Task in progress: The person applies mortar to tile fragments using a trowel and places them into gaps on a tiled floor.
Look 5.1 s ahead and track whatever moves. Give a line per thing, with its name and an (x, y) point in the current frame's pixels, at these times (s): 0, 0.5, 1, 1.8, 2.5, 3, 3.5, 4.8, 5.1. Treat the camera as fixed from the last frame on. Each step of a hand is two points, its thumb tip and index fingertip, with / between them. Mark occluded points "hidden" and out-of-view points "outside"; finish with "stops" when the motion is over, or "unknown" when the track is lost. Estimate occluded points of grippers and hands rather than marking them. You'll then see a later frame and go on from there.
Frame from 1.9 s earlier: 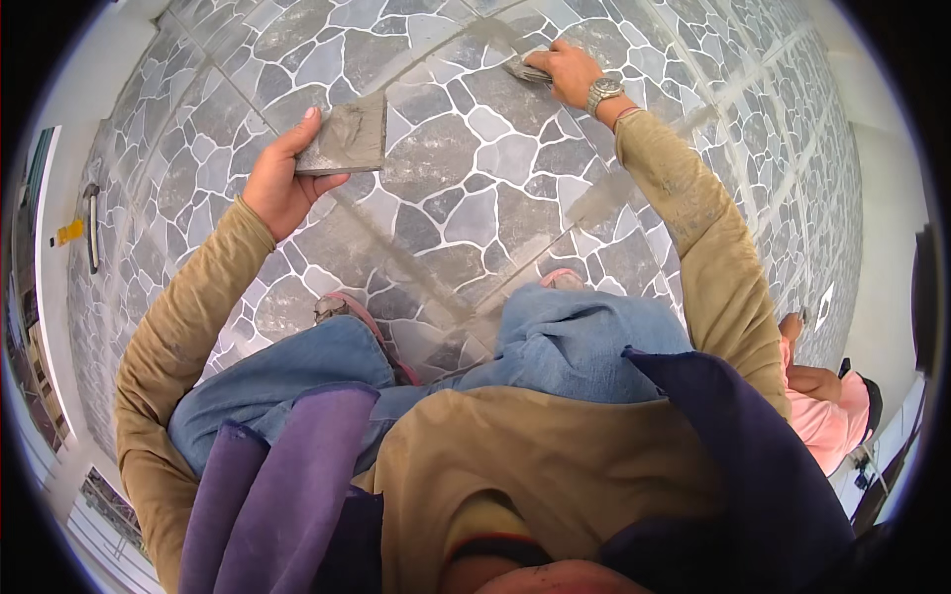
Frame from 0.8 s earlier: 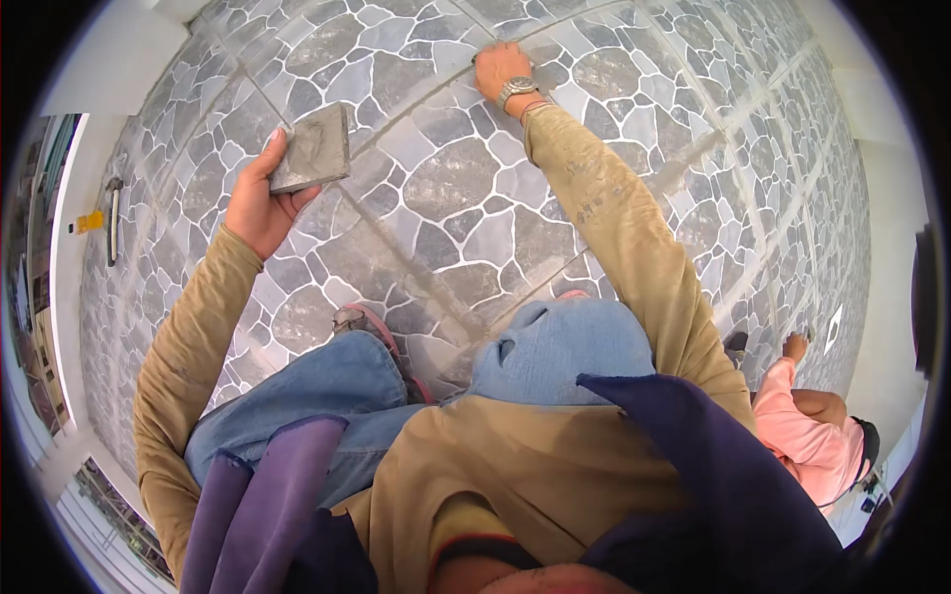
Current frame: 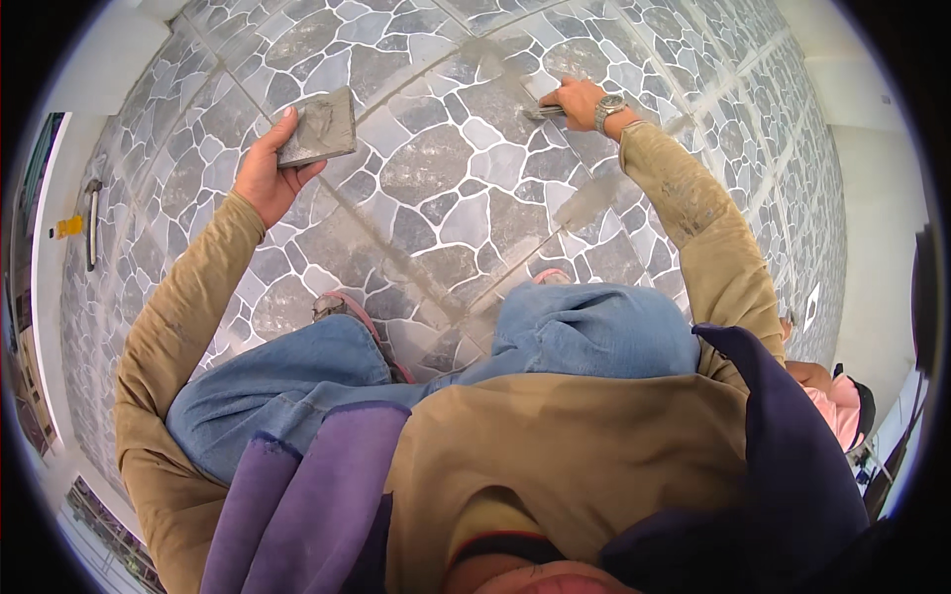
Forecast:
mortar-covered square rubber pad: (318, 128) (397, 141) (367, 96) (320, 117) (331, 123) (319, 142) (326, 140) (287, 125) (330, 131)
dark gray tapered rubber spreader: (545, 110) (448, 134) (562, 88) (587, 133) (509, 66) (563, 115) (610, 166) (519, 93) (506, 39)
left hand: (289, 108)/(315, 116) (396, 92)/(405, 110) (339, 68)/(360, 82) (291, 99)/(313, 108) (301, 101)/(326, 110) (291, 125)/(314, 131) (298, 120)/(321, 128) (253, 112)/(280, 114) (301, 110)/(326, 117)
right hand: (571, 114)/(543, 102) (501, 155)/(434, 134) (565, 93)/(565, 86) (545, 132)/(555, 120) (523, 77)/(504, 59) (542, 99)/(535, 92) (619, 184)/(610, 163) (516, 75)/(519, 85) (514, 35)/(502, 34)

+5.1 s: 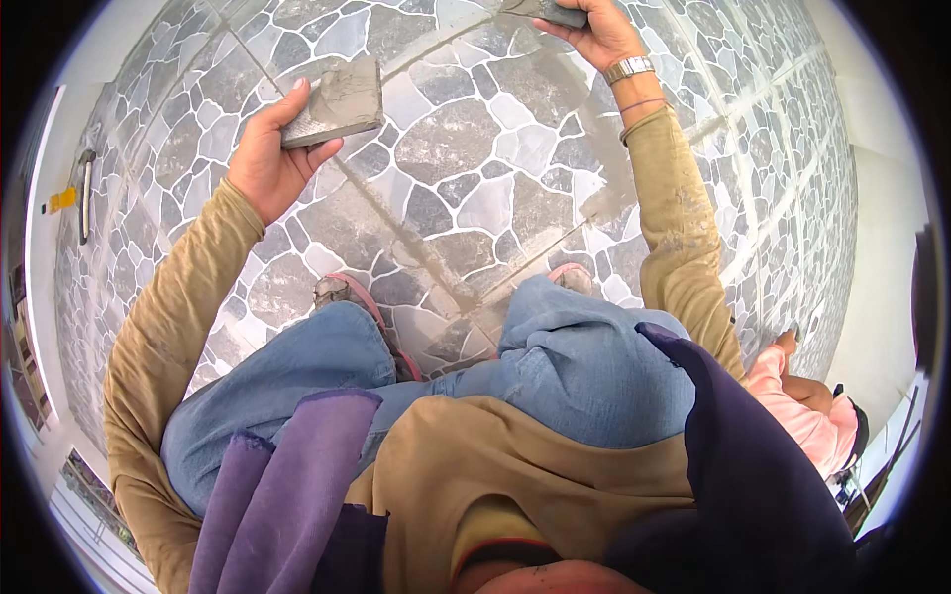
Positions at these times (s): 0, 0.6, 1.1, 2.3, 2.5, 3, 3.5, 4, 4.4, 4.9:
mortar-covered square rubber pad: (336, 104) (408, 48) (400, 52) (306, 73) (319, 66) (283, 50) (273, 54) (373, 75) (355, 61) (299, 68)
dark gray tapered rubber spreader: (542, 12) (499, 56) (581, 2) (553, 75) (598, 112) (567, 65) (533, 22) (576, 93) (489, 139) (521, 30)
left hand: (303, 80)/(331, 88) (360, 20)/(406, 24) (348, 28)/(393, 35) (271, 65)/(308, 60) (272, 64)/(307, 60) (236, 52)/(273, 44) (231, 55)/(265, 46) (326, 47)/(355, 57) (333, 42)/(354, 52) (266, 57)/(293, 62)
right hand: (553, 9)/(538, 6) (531, 94)/(499, 29) (619, 26)/(593, 1) (570, 70)/(564, 67) (614, 118)/(594, 103) (528, 31)/(524, 29) (540, 25)/(536, 24) (599, 114)/(572, 85) (535, 129)/(483, 107) (531, 51)/(522, 35)

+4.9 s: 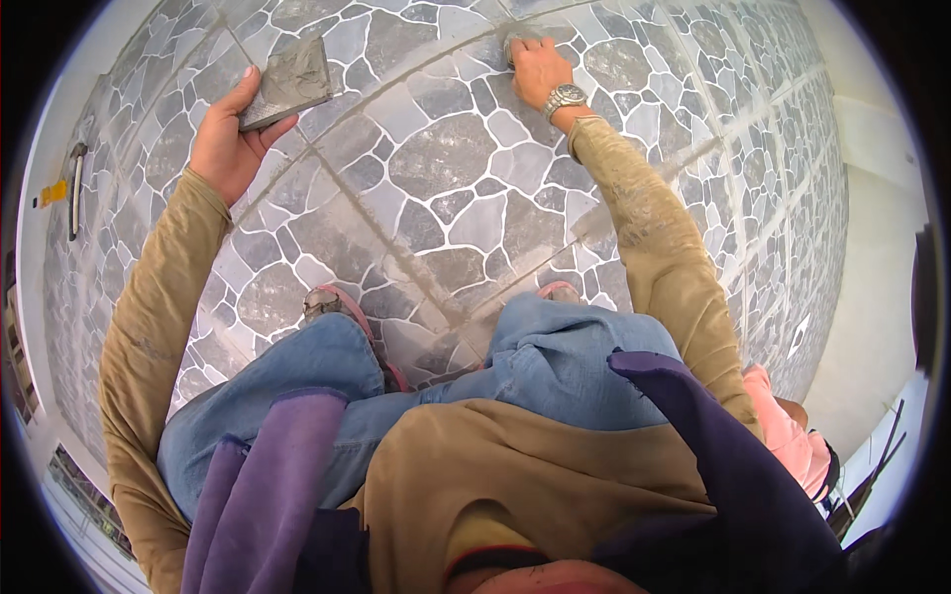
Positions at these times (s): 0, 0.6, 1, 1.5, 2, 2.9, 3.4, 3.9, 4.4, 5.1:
mortar-covered square rubber pad: (288, 83) (272, 89) (294, 77) (291, 86) (236, 137) (328, 113) (332, 104) (303, 114) (340, 107) (322, 123)
dark gray tapered rubber spreader: (516, 43) (547, 88) (528, 34) (595, 149) (597, 128) (564, 112) (620, 143) (514, 61) (576, 130) (602, 184)
left hand: (255, 70)/(282, 76) (242, 77)/(270, 79) (259, 62)/(288, 62) (257, 74)/(284, 75) (206, 124)/(230, 121) (296, 95)/(323, 100) (298, 89)/(326, 96) (263, 107)/(291, 109) (313, 87)/(339, 94) (291, 106)/(317, 113)
right hand: (525, 64)/(516, 48) (554, 107)/(551, 91) (545, 34)/(529, 18) (617, 159)/(588, 140) (587, 143)/(591, 127) (576, 109)/(569, 96) (640, 162)/(613, 138) (515, 84)/(504, 75) (591, 137)/(579, 124) (565, 77)/(552, 61)

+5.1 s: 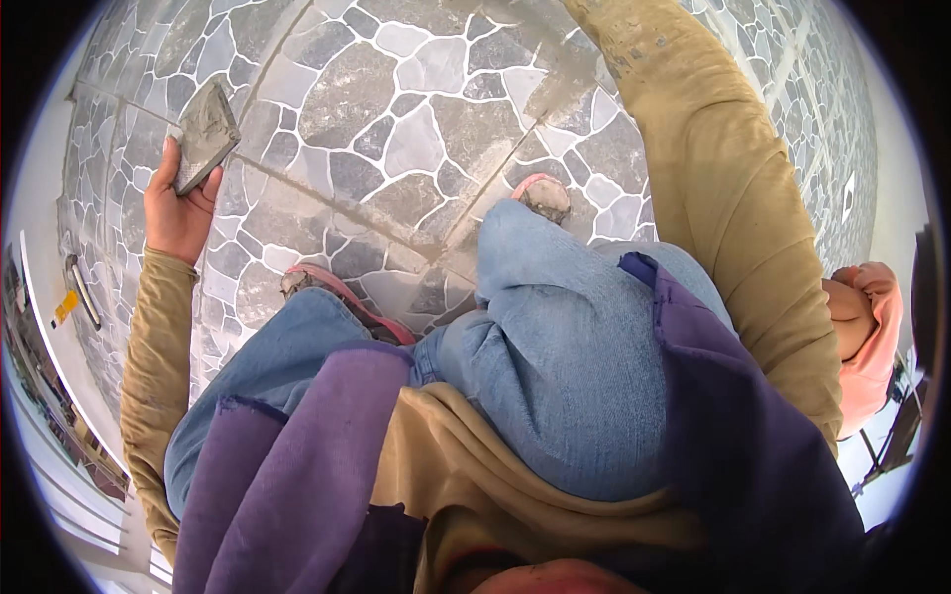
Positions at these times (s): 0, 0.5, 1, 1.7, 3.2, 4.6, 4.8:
mortar-covered square rubber pad: (205, 137) (221, 108) (297, 87) (203, 211) (196, 320) (317, 220) (352, 224)
dark gray tapered rubber spreader: (546, 50) (583, 84) outside (416, 66) hidden (490, 233) (502, 162)
left hand: (170, 143)/(197, 132) (186, 113)/(214, 100) (246, 92)/(279, 85) (163, 232)/(186, 196) (150, 324)/(169, 289) (298, 238)/(288, 187) (336, 240)/(332, 193)
right hand: outside (616, 94)/(576, 75) (453, 40)/outside (438, 56)/(427, 50) unknown

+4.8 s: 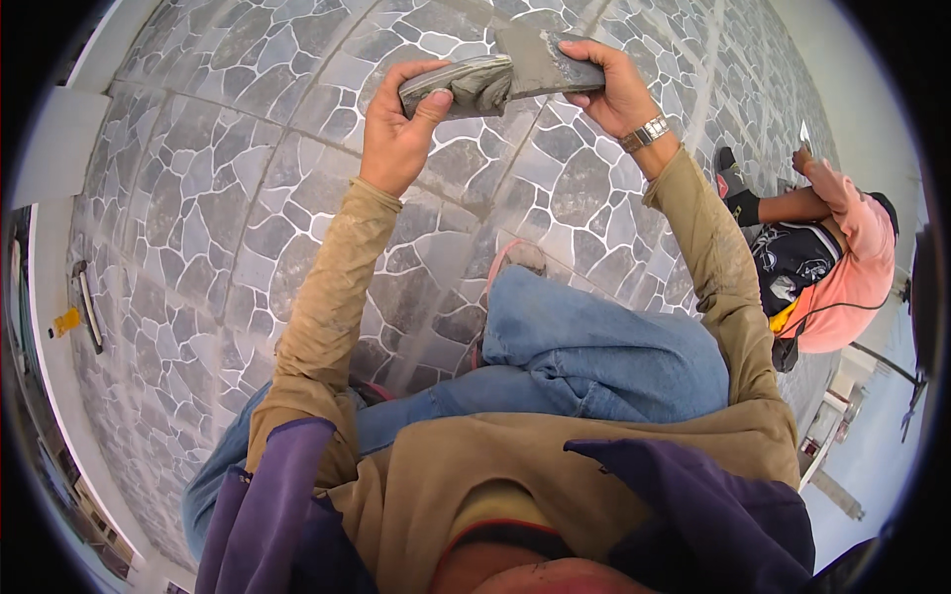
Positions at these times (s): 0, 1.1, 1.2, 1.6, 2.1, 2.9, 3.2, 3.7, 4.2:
mortar-covered square rubber pad: (461, 86) (477, 56) (480, 58) (447, 117) (484, 83) (469, 91) (456, 76) (451, 90) (471, 134)
dark gray tapered rubber spreader: (551, 64) (548, 76) (555, 76) (579, 45) (567, 62) (544, 66) (584, 45) (563, 123) (583, 132)
left hand: (449, 93)/(444, 68) (474, 88)/(466, 39) (471, 89)/(468, 44) (437, 132)/(447, 102) (431, 72)/(472, 66) (414, 89)/(438, 68) (401, 74)/(437, 54) (403, 82)/(433, 78) (448, 105)/(466, 116)
right hand: (567, 44)/(562, 53) (574, 59)/(549, 60) (578, 60)/(551, 60) (619, 49)/(594, 50) (573, 90)/(555, 36) (561, 86)/(535, 47) (577, 86)/(568, 48) (569, 136)/(560, 123) (597, 143)/(572, 113)

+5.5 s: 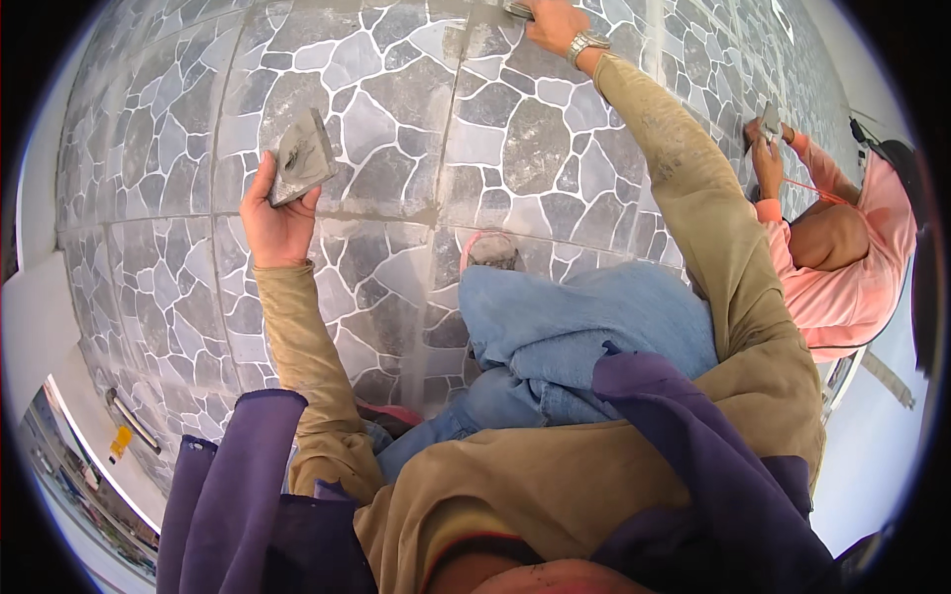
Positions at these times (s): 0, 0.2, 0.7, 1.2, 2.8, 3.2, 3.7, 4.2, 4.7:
mortar-covered square rubber pad: (302, 157) (299, 153) (297, 142) (269, 179) (241, 174) (228, 201) (204, 227) (230, 147) (205, 188)
dark gray tapered rubber spreader: (519, 10) (507, 35) (570, 33) (555, 35) (643, 62) (572, 41) (606, 66) (635, 92) (640, 73)
left hand: (260, 163)/(284, 147) (263, 155)/(287, 141) (258, 153)/(279, 136) (235, 190)/(252, 174) (216, 186)/(234, 163) (202, 220)/(217, 193) (180, 245)/(192, 213) (207, 170)/(226, 130) (189, 210)/(200, 171)
right hand: (510, 28)/(508, 17) (526, 48)/(509, 26) (574, 51)/(570, 27) (542, 21)/(551, 26) (643, 78)/(640, 64) (570, 37)/(567, 29) (610, 35)/(600, 22) (641, 102)/(638, 84) (646, 66)/(649, 62)

